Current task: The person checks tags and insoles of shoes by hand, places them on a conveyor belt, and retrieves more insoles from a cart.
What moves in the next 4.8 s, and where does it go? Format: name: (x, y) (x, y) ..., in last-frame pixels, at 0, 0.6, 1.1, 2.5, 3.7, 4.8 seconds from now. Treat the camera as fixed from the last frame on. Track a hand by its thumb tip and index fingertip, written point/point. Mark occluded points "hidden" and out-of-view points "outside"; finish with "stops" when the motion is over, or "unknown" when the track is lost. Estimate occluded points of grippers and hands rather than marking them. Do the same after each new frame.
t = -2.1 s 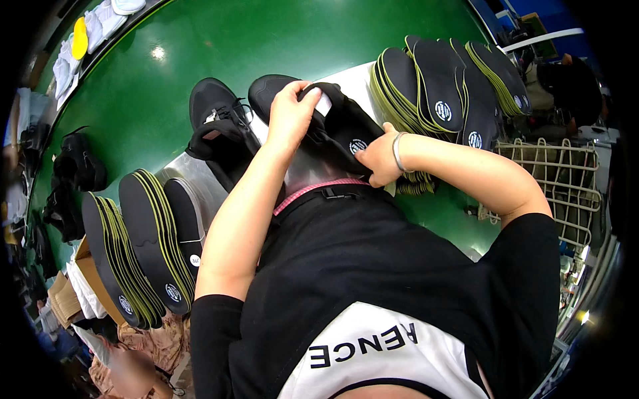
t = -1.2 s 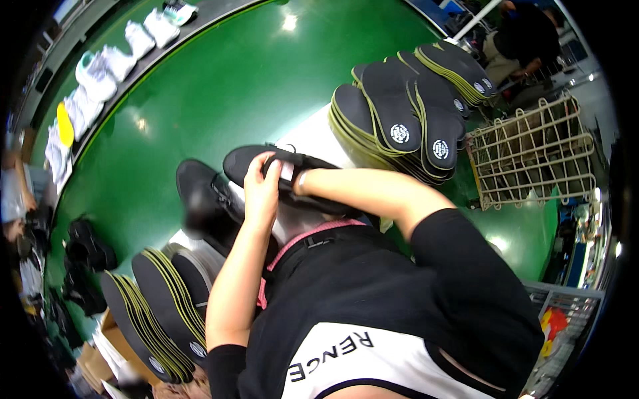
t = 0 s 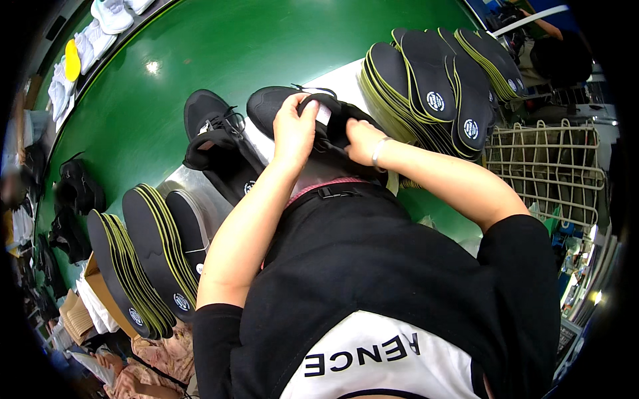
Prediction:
black sneaker: (319, 132) (321, 135) (324, 133) (310, 129) (294, 119) (304, 91)
black sneaker: (220, 143) (220, 143) (220, 143) (220, 143) (234, 155) (242, 137)
left hand: (314, 102)/(312, 98) (314, 102)/(309, 96) (314, 100)/(311, 94) (318, 103)/(320, 100) (212, 116)/(208, 116) (217, 109)/(218, 110)
right hand: (354, 145)/(352, 133) (348, 135)/(347, 134) (385, 179)/(372, 164) unknown

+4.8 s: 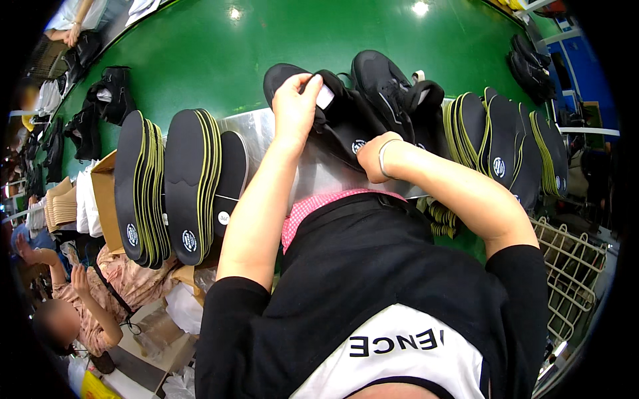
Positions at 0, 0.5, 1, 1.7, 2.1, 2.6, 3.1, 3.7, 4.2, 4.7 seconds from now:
black sneaker: (397, 102) (397, 102) (397, 102) (397, 102) (397, 102) (386, 113) (346, 111) (254, 44) stops
black sneaker: (324, 115) (339, 125) (336, 124) (340, 126) (345, 123) (365, 119) (307, 76) (209, 43) stops
left hand: (318, 77)/(315, 79) (346, 92)/(340, 91) (335, 93)/(333, 93) (340, 94)/(338, 92) (341, 95)/(337, 88) (369, 137)/(361, 102) (320, 94)/(316, 54) (317, 69)/(310, 45) (352, 151)/(348, 140) (352, 169)/(343, 149)
right hand: (378, 171)/(377, 164) (352, 147)/(350, 145) (310, 130)/(310, 124) (379, 187)/(370, 163) (365, 174)/(363, 158) (418, 153)/(426, 144) (371, 179)/(370, 165) (488, 156)/(484, 142) (516, 85)/(521, 86) (530, 85)/(549, 92)

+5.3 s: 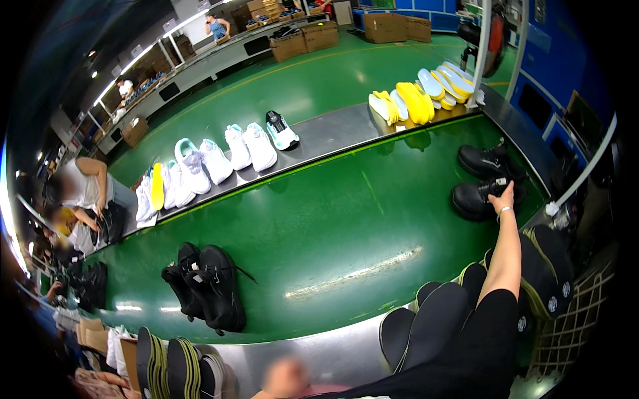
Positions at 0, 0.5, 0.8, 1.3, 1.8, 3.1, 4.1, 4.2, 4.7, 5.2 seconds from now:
black sneaker: (485, 199) (487, 181) (347, 197) (278, 361) (288, 362) (295, 359) (291, 365) stops
left hand: (304, 379)/(298, 363) (307, 376)/(300, 364) (304, 351)/(285, 329) (284, 368)/(273, 342) (283, 354)/(270, 335) (279, 342)/(278, 326) (248, 352)/(235, 331) (239, 352)/(225, 332) outside outside
right hand: (492, 196)/(513, 179) (478, 170)/(486, 169) (389, 175)/(388, 164) (279, 372)/(282, 360) (294, 354)/(297, 338) (288, 335)/(293, 337) outside outside outside outside

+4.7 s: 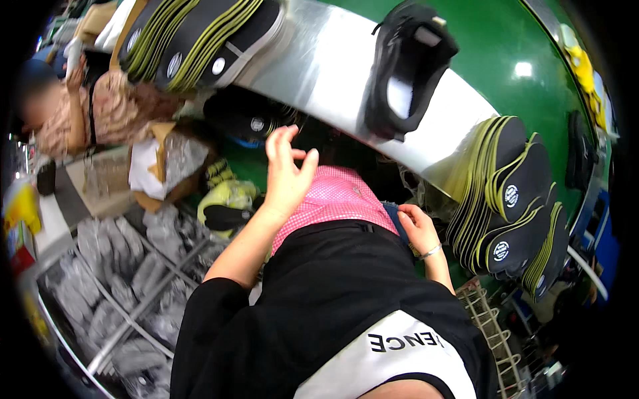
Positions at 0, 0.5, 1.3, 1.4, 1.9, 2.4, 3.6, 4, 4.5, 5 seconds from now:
black insole with yellow-green underside: hidden hidden hidden hidden (277, 113) (322, 163) (306, 201) (213, 236) (183, 149) (350, 48)
black insole with yellow-green underside: hidden hidden hidden hidden hidden (310, 163) (299, 194) (199, 233) (165, 179) (514, 142)
left hand: (313, 154)/(295, 128) (306, 229)/(299, 223) (325, 204)/(326, 203) (333, 196)/(334, 196) (333, 176)/(336, 174) (323, 171)/(332, 169) (317, 206)/(319, 202) (248, 243)/(241, 233) (224, 199)/(225, 172) (349, 101)/(369, 91)
right hand: (399, 216)/(400, 209) (378, 213)/(379, 210) (337, 160)/(339, 153) (322, 143)/(324, 134) (299, 117)/(295, 112) (339, 184)/(342, 182) (333, 222)/(333, 220) (262, 254)/(256, 249) (251, 187)/(247, 169) (466, 167)/(466, 142)

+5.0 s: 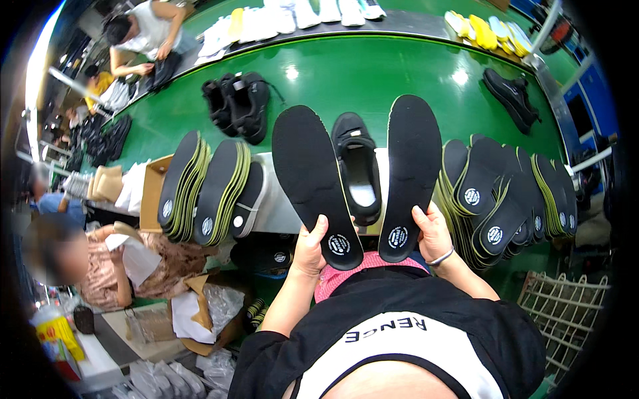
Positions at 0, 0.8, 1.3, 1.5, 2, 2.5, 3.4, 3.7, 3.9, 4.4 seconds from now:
black sneaker: (356, 167) (356, 167) (356, 167) (356, 167) (356, 167) (356, 167) (345, 156) stops
black insole with yellow-green underside: (313, 185) (370, 144) (361, 132) (363, 132) (362, 128) (394, 127) (354, 158) (360, 159) (356, 159) (356, 164)
black insole with yellow-green underside: (410, 178) (403, 165) stops
left hand: (325, 214)/(335, 202) (366, 179)/(374, 171) (360, 182)/(369, 170) (361, 184)/(369, 172) (362, 175)/(366, 160) (362, 172)/(353, 145) (340, 135)/(336, 135) stops
right hand: (416, 207)/(409, 192) (403, 136)/(413, 118) (393, 125)/(401, 102) (395, 126)/(404, 101) (388, 123)/(406, 101) (417, 157)/(423, 148) (363, 186)/(368, 168) (386, 187)/(394, 180) (378, 181)/(382, 179) (373, 185)/(375, 185)

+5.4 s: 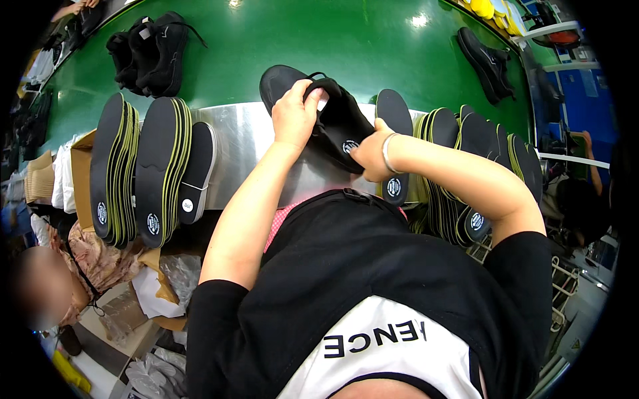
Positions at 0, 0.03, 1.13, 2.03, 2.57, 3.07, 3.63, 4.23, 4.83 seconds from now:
black sneaker: (319, 118) (320, 118) (277, 115) stops
black sneaker: (485, 65) (485, 65) (485, 65) (480, 64) (472, 66) (382, 102) (389, 105) (386, 124) (371, 129)
black insole with yellow-green underside: (337, 134) (338, 134) (304, 143) stops
black insole with yellow-green underside: (394, 135) (394, 135) (386, 116) (302, 107) (304, 109) (332, 93) (435, 97) (474, 173) (443, 194)
left hand: (323, 88)/(315, 83) (322, 89)/(314, 83) (320, 105)/(314, 83) (301, 123)/(294, 117) (306, 120)/(300, 116) (333, 101)/(334, 95) (425, 192)/(438, 145) (400, 148)/(408, 131) (392, 100)/(388, 88)
right hand: (370, 167)/(364, 158) (374, 171)/(367, 161) (365, 163)/(380, 147) (495, 102)/(500, 90) (473, 74)/(477, 76) (389, 155)/(396, 149) (403, 196)/(432, 148) (475, 189)/(466, 184) (431, 184)/(426, 188)

